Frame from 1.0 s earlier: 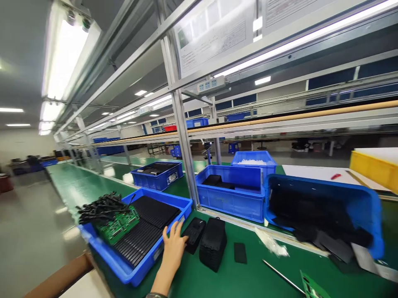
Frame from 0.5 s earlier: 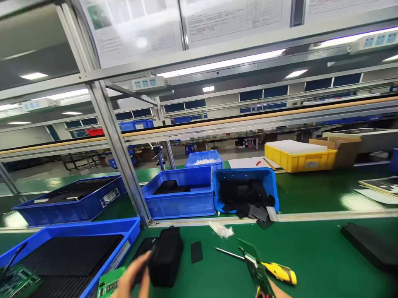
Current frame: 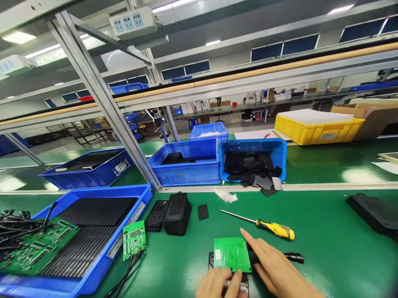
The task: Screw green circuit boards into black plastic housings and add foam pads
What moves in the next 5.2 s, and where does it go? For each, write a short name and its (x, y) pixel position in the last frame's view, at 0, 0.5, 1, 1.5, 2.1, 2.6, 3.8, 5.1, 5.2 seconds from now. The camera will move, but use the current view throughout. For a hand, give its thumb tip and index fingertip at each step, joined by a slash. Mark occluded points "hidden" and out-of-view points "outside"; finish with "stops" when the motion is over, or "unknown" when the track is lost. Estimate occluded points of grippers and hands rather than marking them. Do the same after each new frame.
green circuit board with two cables: (232, 254) (232, 270) (234, 275) stops
black plastic housing base: (228, 276) (241, 289) (238, 287) (236, 289) (237, 288) (236, 285) (235, 279) (227, 276) (229, 275)
left hand: (244, 290)/(238, 261) (232, 288)/(238, 259) outside/(241, 267) outside/(241, 269) outside/(240, 268) outside/(242, 274) outside/(243, 277) outside/(243, 278) outside/(242, 278)
right hand: (264, 260)/(243, 231) (253, 275)/(247, 277) (252, 280)/(254, 290) (253, 267)/(253, 275) (253, 277)/(244, 270) (252, 281)/(243, 279) (254, 280)/(242, 278) (238, 291)/(240, 286) (237, 291)/(238, 283)

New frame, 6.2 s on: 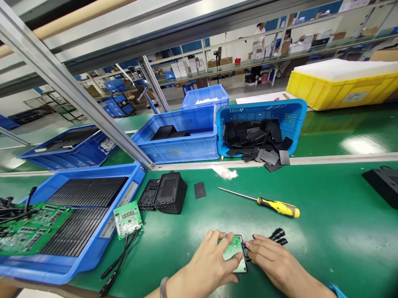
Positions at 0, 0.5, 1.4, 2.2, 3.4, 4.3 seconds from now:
green circuit board with two cables: (231, 252) (228, 250) (225, 245) (217, 249) (229, 249) (225, 250)
black plastic housing base: (233, 254) (228, 253) (225, 250) (217, 254) (229, 254) (224, 253)
yellow and black screwdriver: (261, 201) (261, 201) (262, 201) (220, 231) (263, 260) (260, 204)
left hand: (238, 287)/(241, 255) (233, 286)/(238, 254) (241, 278)/(241, 256) (239, 268)/(242, 257) (236, 282)/(235, 237) (184, 190)/(167, 177)
right hand: (258, 259)/(245, 258) (229, 278)/(234, 246) (261, 202)/(264, 202) (205, 230)/(212, 230) (249, 263)/(252, 269) (237, 224)/(231, 221)

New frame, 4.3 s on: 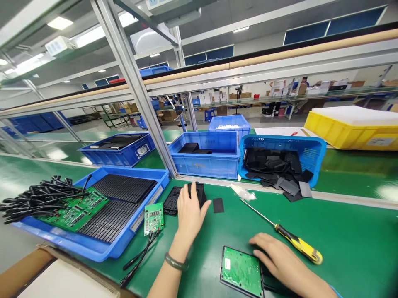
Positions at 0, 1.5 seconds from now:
black plastic housing base: (241, 274) (250, 281)
black ribbed housing cover: (197, 191) (225, 277)
black foam pad: (218, 205) (223, 262)
left hand: (208, 200)/(195, 185) (219, 260)/(218, 244)
right hand: (256, 245)/(249, 241) (244, 254)/(237, 242)

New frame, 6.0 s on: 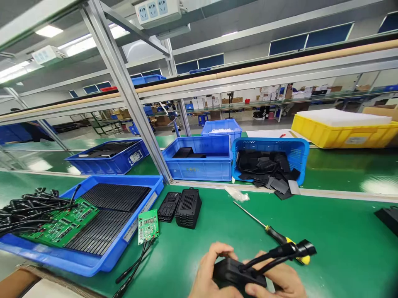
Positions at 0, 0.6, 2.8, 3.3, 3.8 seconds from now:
black plastic housing base: (239, 280) (262, 277) hidden hidden hidden
black ribbed housing cover: (240, 271) (261, 270) hidden hidden hidden
green circuit board with two cables: (148, 226) (148, 226) hidden hidden (240, 260)
black plastic housing base: (169, 204) (169, 204) (169, 204) (155, 223) (232, 287)
left hand: (242, 294)/(233, 261) (259, 273)/(265, 269) (160, 222)/(170, 206) (160, 228)/(166, 217) outside/(244, 260)
right hand: (246, 287)/(245, 276) outside/(270, 269) unknown

